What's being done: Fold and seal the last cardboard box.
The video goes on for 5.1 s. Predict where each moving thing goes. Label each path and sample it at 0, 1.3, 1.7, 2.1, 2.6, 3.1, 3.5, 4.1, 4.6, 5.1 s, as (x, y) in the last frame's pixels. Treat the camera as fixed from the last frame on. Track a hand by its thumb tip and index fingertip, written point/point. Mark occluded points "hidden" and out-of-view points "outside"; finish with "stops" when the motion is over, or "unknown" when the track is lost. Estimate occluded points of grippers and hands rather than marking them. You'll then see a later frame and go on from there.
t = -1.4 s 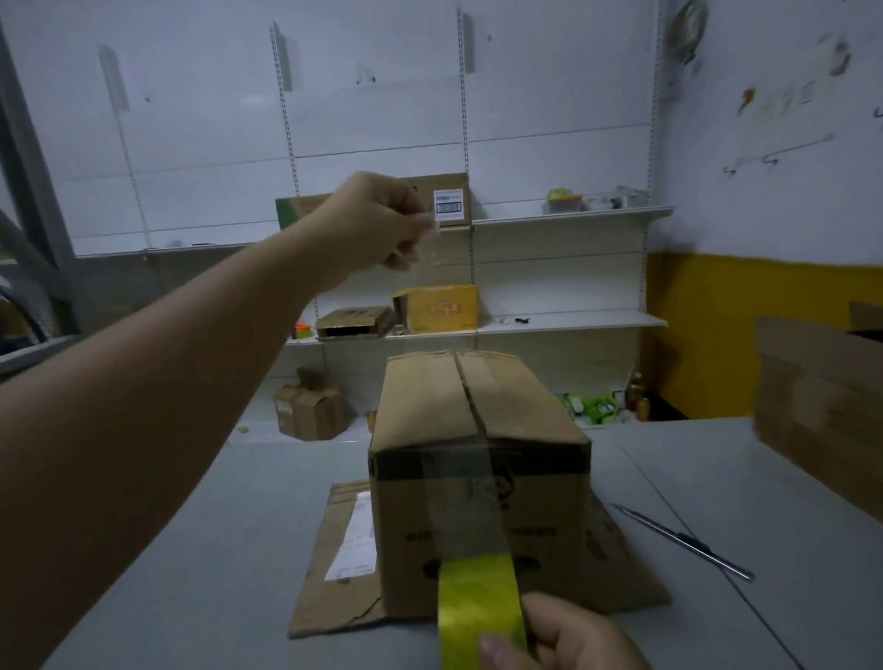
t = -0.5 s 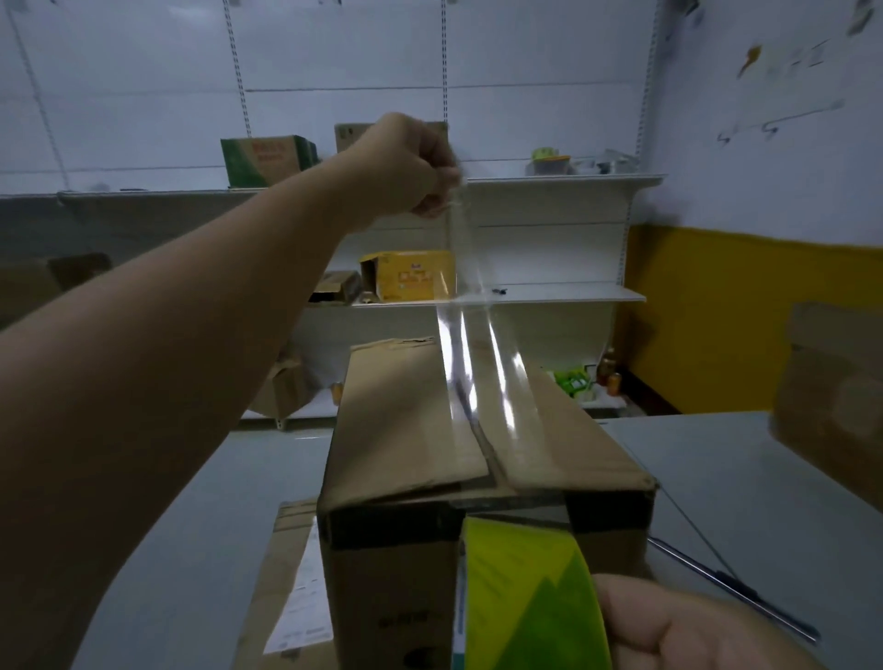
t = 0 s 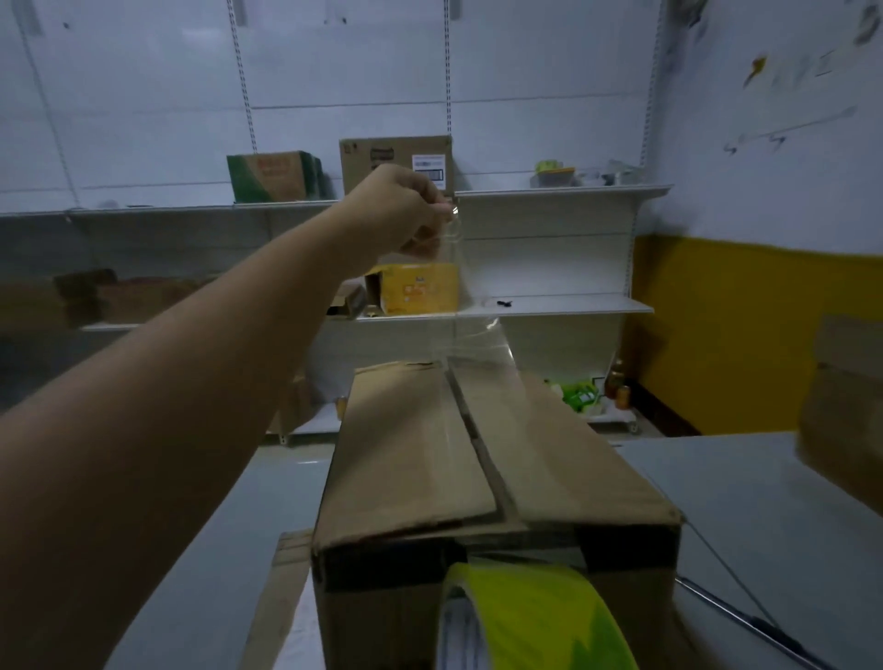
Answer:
brown cardboard box with black stripe: (490, 539) hidden (493, 538) (498, 527) (475, 503) stops
slim metal utility knife: (759, 629) (759, 629) (759, 629) (709, 601) (751, 573) (518, 529) (513, 553) (470, 550) (554, 557) outside

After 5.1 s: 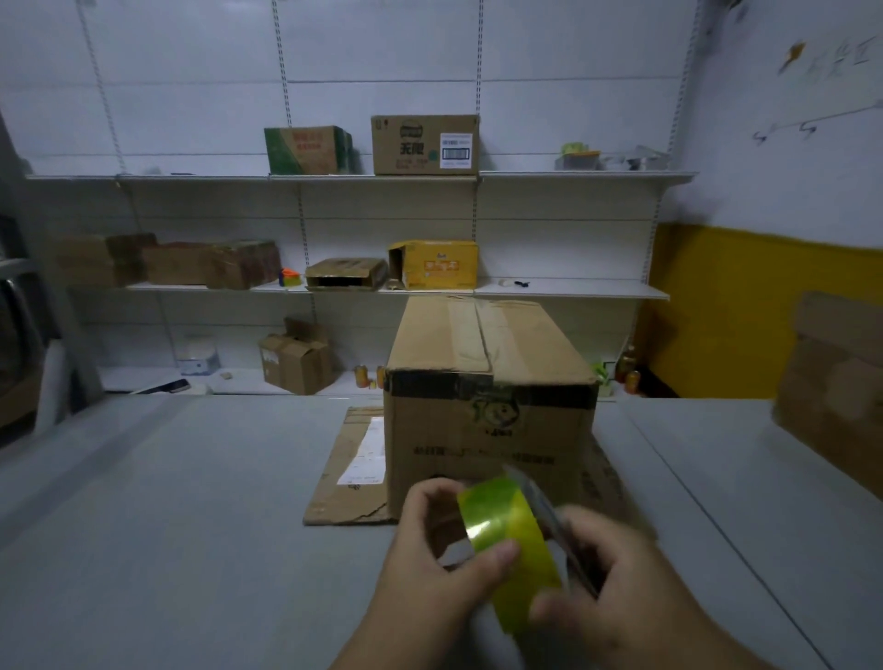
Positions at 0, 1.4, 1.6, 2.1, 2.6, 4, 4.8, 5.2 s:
yellow-green roll of clear tape: (510, 553) (568, 606) (547, 595) (547, 594) (549, 592) (659, 586) (711, 398) (715, 400)
slim metal utility knife: (555, 528) (662, 623) (702, 498) (701, 505) (750, 526) stops
left hand: (525, 581)/(482, 496) (520, 536)/(538, 547) (492, 529)/(513, 540) (489, 519)/(503, 532) (489, 523)/(509, 541) (387, 451)/(397, 452) (335, 336)/(346, 343) (348, 352)/(358, 361)
right hand: (515, 640)/(497, 542) outside/(610, 629) (701, 515)/(720, 534) (696, 512)/(697, 500) (551, 625)/(547, 614) (628, 593)/(586, 548) (609, 362)/(624, 365) (631, 376)/(628, 372)

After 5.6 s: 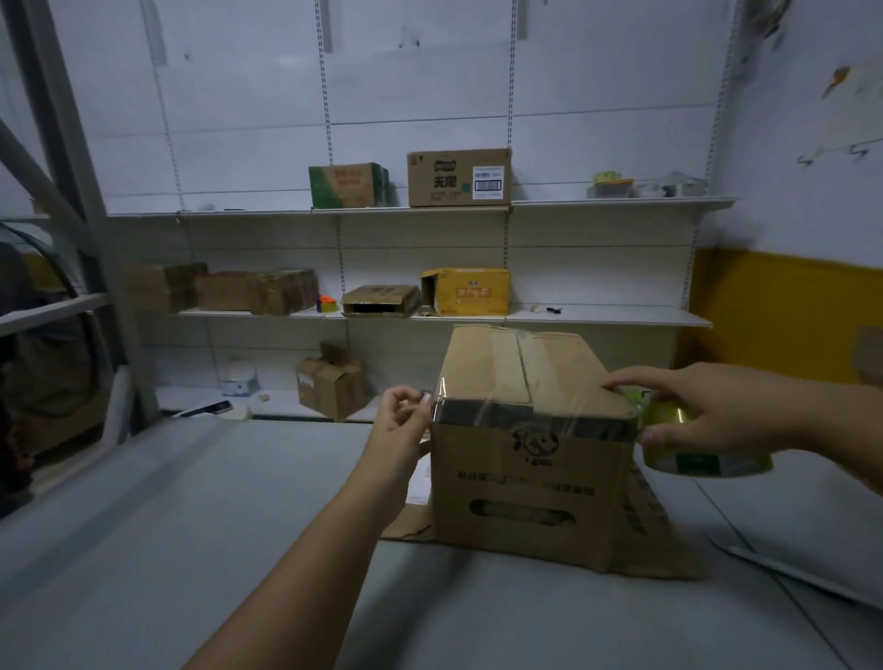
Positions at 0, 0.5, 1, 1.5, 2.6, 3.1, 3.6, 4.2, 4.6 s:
brown cardboard box with black stripe: (528, 445) (527, 439) (503, 462) (490, 455) (482, 461) (488, 469) (503, 466) (500, 462) (494, 463)
yellow-green roll of clear tape: (701, 439) (695, 439) (689, 474) (672, 479) (674, 529) (677, 565) (697, 582) (658, 595) (658, 595)
slim metal utility knife: (797, 575) (797, 575) (797, 575) (797, 575) (797, 575) (797, 575) (797, 575) (771, 565) (701, 542)
left hand: (431, 395)/(433, 397) (504, 399)/(502, 374) (475, 426)/(455, 406) (585, 434)/(548, 413) (598, 454)/(568, 410) (596, 447)/(578, 401) (601, 437)/(582, 404) (601, 435)/(591, 398) (587, 434)/(597, 379)
right hand: (628, 439)/(589, 380) (626, 436)/(589, 382) (612, 461)/(574, 398) (610, 461)/(587, 410) (645, 494)/(620, 481) (771, 581)/(716, 569) (674, 616)/(689, 577) (780, 555)/(791, 561) (705, 565)/(693, 591)

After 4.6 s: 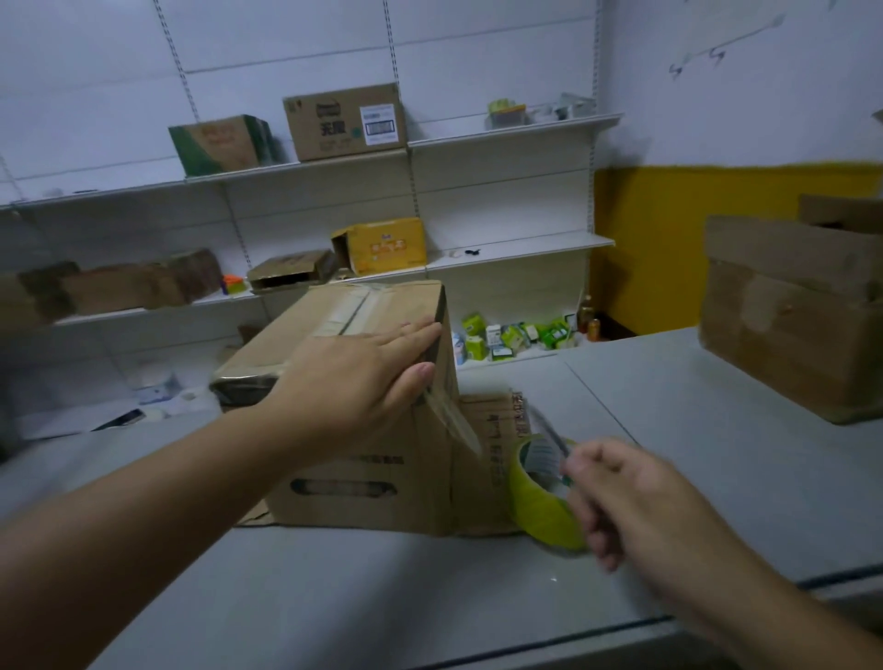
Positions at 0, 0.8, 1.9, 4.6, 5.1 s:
brown cardboard box with black stripe: (352, 412) (340, 412) (332, 408) hidden (354, 400)
yellow-green roll of clear tape: (550, 495) (550, 495) (533, 533) hidden hidden
slim metal utility knife: (555, 439) hidden (537, 459) hidden hidden
left hand: (432, 362)/(455, 307) (428, 355)/(446, 307) (349, 339)/(361, 346) unknown
right hand: (565, 459)/(553, 484) (451, 520)/(455, 444) (527, 500)/(545, 499) unknown

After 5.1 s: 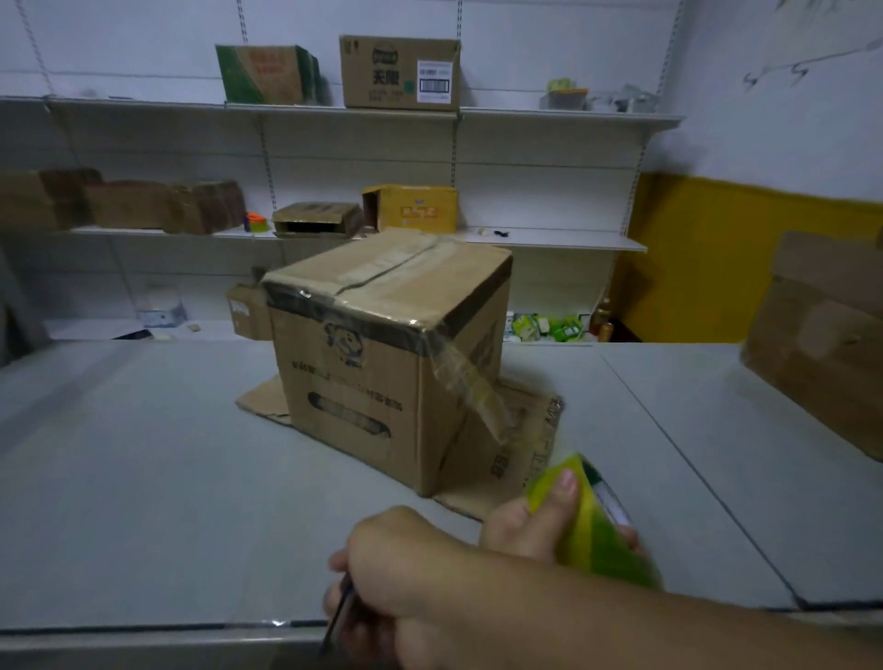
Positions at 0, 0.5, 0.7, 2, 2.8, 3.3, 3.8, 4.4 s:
brown cardboard box with black stripe: (390, 356) (390, 356) (390, 356) (394, 352) (390, 351) (400, 349) (400, 347) (368, 366)
yellow-green roll of clear tape: hidden hidden (579, 538) (637, 484) stops
slim metal utility knife: hidden hidden (663, 565) (552, 361) (484, 349) (447, 322) (630, 329) (672, 437)

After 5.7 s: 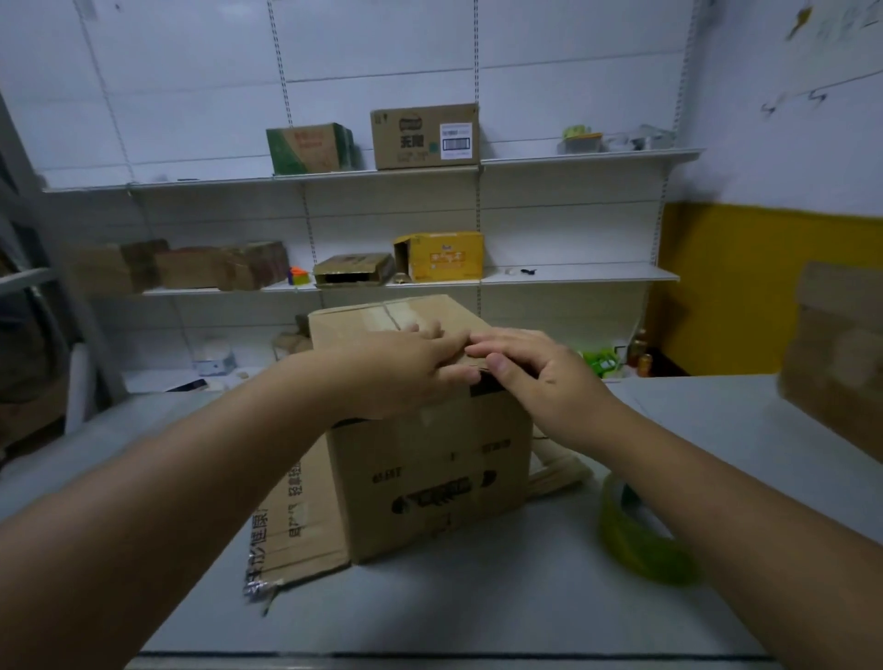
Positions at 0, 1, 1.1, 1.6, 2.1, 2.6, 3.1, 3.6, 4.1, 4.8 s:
yellow-green roll of clear tape: (648, 532) (615, 589) (607, 597) (580, 635) (632, 555) (607, 563) (591, 601) (613, 557) (590, 546) (616, 563)
left hand: (480, 376)/(471, 327) (571, 592)/(535, 485) (549, 567)/(534, 487) (528, 541)/(540, 539) (394, 423)/(402, 424) (503, 533)/(486, 470) (512, 542)/(496, 460) (456, 488)/(432, 424) (515, 541)/(467, 421) (475, 505)/(469, 423)
right hand: (487, 352)/(462, 344) (604, 641)/(643, 640) (601, 651)/(644, 657) outside (644, 591)/(604, 555) (663, 647)/(625, 614) (635, 612)/(595, 622) (655, 602)/(615, 575) (611, 589)/(597, 580) (656, 603)/(601, 568)

